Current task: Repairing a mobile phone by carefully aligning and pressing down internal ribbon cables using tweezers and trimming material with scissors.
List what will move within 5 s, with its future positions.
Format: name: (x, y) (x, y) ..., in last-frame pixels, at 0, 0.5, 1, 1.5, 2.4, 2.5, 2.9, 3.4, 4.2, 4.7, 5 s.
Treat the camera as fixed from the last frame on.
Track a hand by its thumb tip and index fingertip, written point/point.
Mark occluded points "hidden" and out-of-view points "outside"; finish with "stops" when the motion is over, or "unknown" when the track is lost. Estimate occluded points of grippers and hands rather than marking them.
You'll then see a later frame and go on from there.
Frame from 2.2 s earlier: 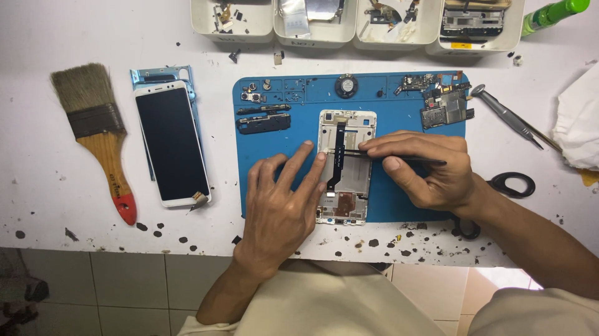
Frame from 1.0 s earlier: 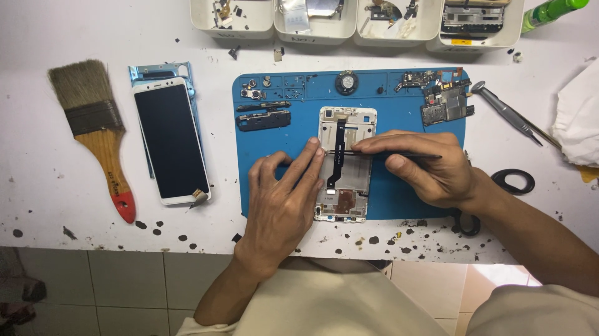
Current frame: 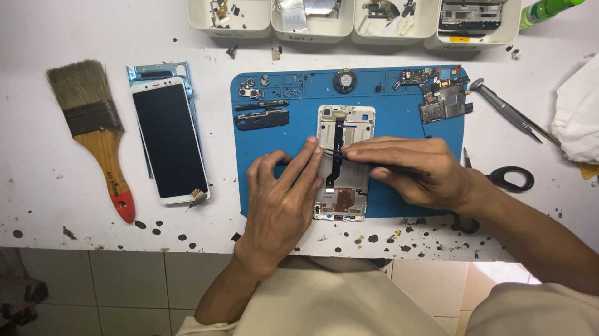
black tweezers: (376, 163) (378, 148) (378, 145) (375, 146) (372, 157) (370, 172) (372, 162) (378, 165) (380, 146) (385, 149) (382, 159)
small white wad: (322, 149) (323, 133) (323, 128) (321, 125) (320, 130) (319, 146) (320, 134) (321, 156) (322, 139) (325, 152) (326, 168)
left hand: (318, 179)/(318, 147) (336, 210)/(315, 157) (338, 222)/(316, 158) stops
right hand: (372, 172)/(355, 156) (372, 156)/(358, 146) (373, 155)/(359, 143) (370, 155)/(354, 144) (367, 168)/(351, 154) (367, 182)/(350, 167) (370, 173)/(354, 158) (387, 175)/(361, 169) (373, 151)/(357, 142) (395, 151)/(361, 152) (387, 162)/(361, 163)

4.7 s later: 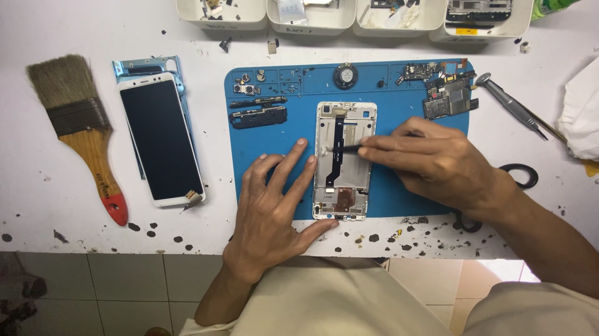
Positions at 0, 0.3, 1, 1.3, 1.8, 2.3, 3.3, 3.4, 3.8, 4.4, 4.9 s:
black tweezers: (387, 147) (384, 158) (386, 155) (387, 165) (394, 163) (395, 153) (386, 144) (385, 156) (413, 170) (470, 145) (473, 134)
small white wad: (325, 150) (326, 168) (327, 164) (329, 178) (330, 175) (330, 157) (322, 136) (320, 155) (345, 178) (390, 150) (402, 140)
left hand: (341, 221)/(315, 158) (340, 221)/(315, 158) (341, 221)/(315, 158) (340, 222)/(315, 158) (340, 222)/(316, 158) (339, 222)/(315, 157) (339, 222)/(315, 158) (340, 222)/(315, 158) (337, 224)/(314, 159) (303, 208)/(279, 215) (282, 191)/(279, 180)
right hand: (397, 149)/(363, 151) (389, 161)/(362, 163) (392, 162)/(367, 160) (390, 175)/(367, 172) (394, 168)/(369, 170) (393, 154)/(372, 154) (381, 144)/(360, 146) (381, 162)/(359, 162) (407, 182)/(388, 174) (464, 166)/(470, 114) (455, 144)/(477, 103)

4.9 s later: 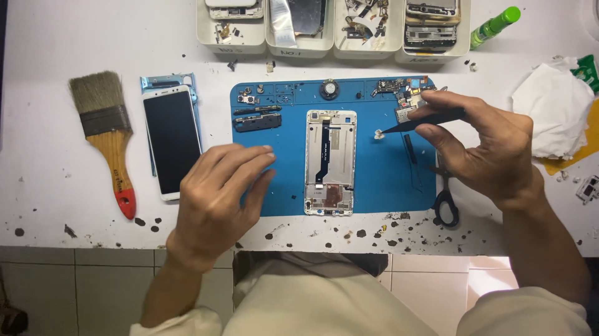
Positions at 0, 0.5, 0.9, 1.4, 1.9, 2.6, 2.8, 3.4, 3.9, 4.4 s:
black tweezers: (429, 120) (436, 116) (452, 107) (433, 124) (443, 113) (570, 48) (557, 51) (560, 48) (377, 140) (371, 149)
small white wad: (378, 135) (380, 129) (381, 124) (383, 118) (383, 118) (515, 58) (493, 63) (485, 57) stops
left hand: (276, 169)/(273, 157) (385, 141)/(423, 105) (384, 129)/(401, 115) (315, 131)/(291, 129) (303, 205)/(302, 177) (304, 200)/(303, 177) (304, 200)/(302, 178) (304, 200)/(302, 177) (303, 199)/(306, 176) (302, 200)/(308, 177)
right hand: (417, 130)/(427, 95) (429, 116)/(450, 88) (464, 100)/(483, 86) (404, 143)/(411, 123) (414, 127)/(414, 109) (572, 37)/(563, 40) (543, 44)/(537, 46) (562, 38)/(557, 31) (360, 147)/(354, 130) (353, 149)/(345, 142)

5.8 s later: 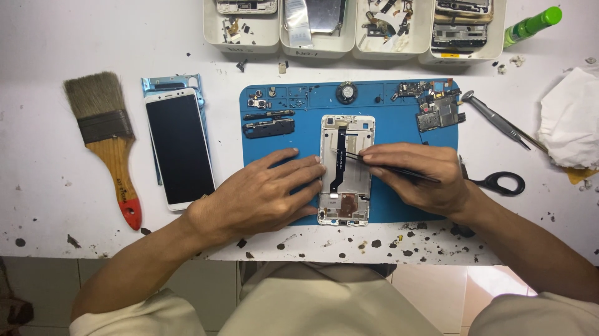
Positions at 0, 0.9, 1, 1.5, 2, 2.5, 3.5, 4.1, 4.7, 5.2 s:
black tweezers: (387, 167) (388, 167) (388, 166) (386, 165) (393, 148) stops
right hand: (370, 166)/(362, 161) (373, 166)/(364, 163) (372, 166)/(363, 164) (372, 163)/(362, 161) (378, 146)/(371, 141) stops

